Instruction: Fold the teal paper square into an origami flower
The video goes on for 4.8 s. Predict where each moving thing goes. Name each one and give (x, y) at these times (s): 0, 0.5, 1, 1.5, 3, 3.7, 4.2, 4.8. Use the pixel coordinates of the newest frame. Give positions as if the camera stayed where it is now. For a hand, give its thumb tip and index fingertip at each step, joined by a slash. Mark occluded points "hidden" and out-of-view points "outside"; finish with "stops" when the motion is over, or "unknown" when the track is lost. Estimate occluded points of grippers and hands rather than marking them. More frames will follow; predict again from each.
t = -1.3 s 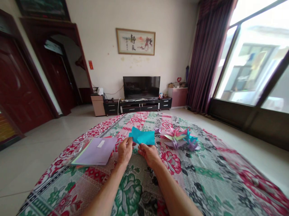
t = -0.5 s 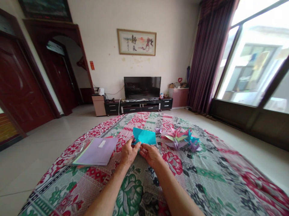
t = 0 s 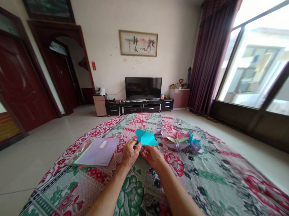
left hand: (140, 142)/(140, 142) (138, 141)/(138, 137) (141, 143)/(139, 132) (141, 141)/(143, 136) (142, 142)/(141, 146) (141, 141)/(141, 142) (133, 138)/(131, 129) (137, 141)/(136, 131)

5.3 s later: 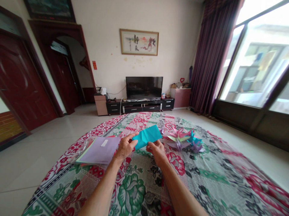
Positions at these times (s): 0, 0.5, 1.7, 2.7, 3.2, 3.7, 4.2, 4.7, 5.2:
left hand: (137, 141)/(139, 134) (138, 141)/(139, 136) (138, 139)/(138, 131) (138, 139)/(139, 138) (137, 136)/(132, 129) (141, 140)/(141, 142) (141, 139)/(140, 138) stops
right hand: (148, 142)/(150, 141) (149, 140)/(156, 132) (146, 142)/(147, 140) (148, 140)/(150, 141) (146, 141)/(147, 143) (146, 142)/(147, 144) (143, 144)/(143, 145) stops

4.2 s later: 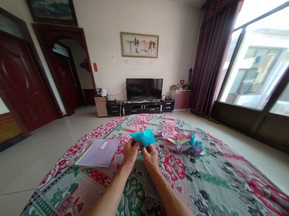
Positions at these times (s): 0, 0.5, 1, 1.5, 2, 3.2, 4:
left hand: (140, 141)/(139, 141) (142, 142)/(141, 142) (140, 142)/(140, 142) (142, 141)/(143, 141) (143, 143)/(142, 142) (142, 143)/(141, 143) (143, 148)/(142, 147)
right hand: (142, 146)/(143, 147) (142, 147)/(143, 148) (143, 146)/(142, 148) (145, 144)/(146, 144) (145, 144)/(148, 142) (145, 143)/(147, 141) (145, 147)/(143, 145)

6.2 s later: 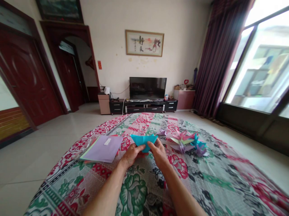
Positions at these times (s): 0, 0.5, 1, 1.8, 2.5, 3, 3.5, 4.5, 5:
teal origami paper: (144, 142) (146, 139) (145, 140) (144, 138) (144, 141) (144, 136) (148, 137) (145, 135) (141, 133)
left hand: (146, 145)/(148, 144) (137, 136)/(146, 143) (140, 140)/(142, 142) (138, 137)/(139, 140) (137, 139)/(138, 140) (139, 141)/(133, 131) (137, 142)/(138, 137) (143, 139)/(142, 136) (139, 139)/(137, 138)
right hand: (149, 141)/(149, 137) (151, 139)/(151, 139) (151, 141)/(154, 135) (147, 145)/(148, 136) (149, 148)/(149, 137) (151, 142)/(151, 140) (156, 142)/(156, 142) (154, 144)/(153, 140) (152, 142)/(156, 133)

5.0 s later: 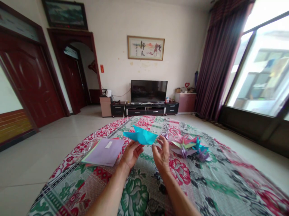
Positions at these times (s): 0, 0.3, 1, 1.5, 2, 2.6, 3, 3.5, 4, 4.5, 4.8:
teal origami paper: (142, 136) (144, 138) (145, 139) (146, 140) (146, 139) (143, 138) (145, 137) (141, 134) (145, 137) (146, 138) (147, 143)
left hand: (140, 142)/(138, 141) (142, 145)/(140, 143) (145, 147)/(144, 146) (145, 147)/(145, 146) (145, 147)/(144, 147) (141, 143)/(139, 147) (143, 143)/(142, 146) (138, 141)/(138, 143) (139, 142)/(141, 145) (139, 138)/(140, 144) (139, 137)/(142, 145)
right hand: (153, 145)/(157, 136) (148, 146)/(146, 144) (149, 148)/(146, 143) (149, 148)/(146, 145) (150, 145)/(151, 148) (149, 144)/(148, 145) (149, 143)/(148, 144) (147, 144)/(148, 143) (151, 145)/(154, 139) (153, 144)/(153, 144) (153, 143)/(153, 143)

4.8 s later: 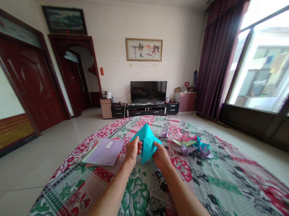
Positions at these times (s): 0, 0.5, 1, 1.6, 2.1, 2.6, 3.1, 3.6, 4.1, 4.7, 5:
teal origami paper: (147, 142) (149, 140) (149, 134) (145, 133) (146, 135) (147, 134) (146, 135) (145, 137) (146, 139) stops
left hand: (139, 136)/(142, 144) (142, 138)/(143, 145) (144, 140)/(144, 142) (141, 140)/(140, 141) (144, 141)/(144, 143) (146, 141)/(146, 144) (145, 142)/(146, 145) (145, 143)/(146, 145) (146, 147)/(147, 150) (144, 143)/(144, 146) (144, 142)/(146, 143)
right hand: (153, 142)/(153, 142) (155, 143)/(158, 144) (156, 140)/(157, 138) (146, 143)/(147, 143) (147, 143)/(148, 144) (149, 142)/(149, 142) (149, 142)/(151, 139) (149, 142)/(149, 141) (150, 142)/(148, 141) (150, 143)/(150, 145) (148, 143)/(149, 138)

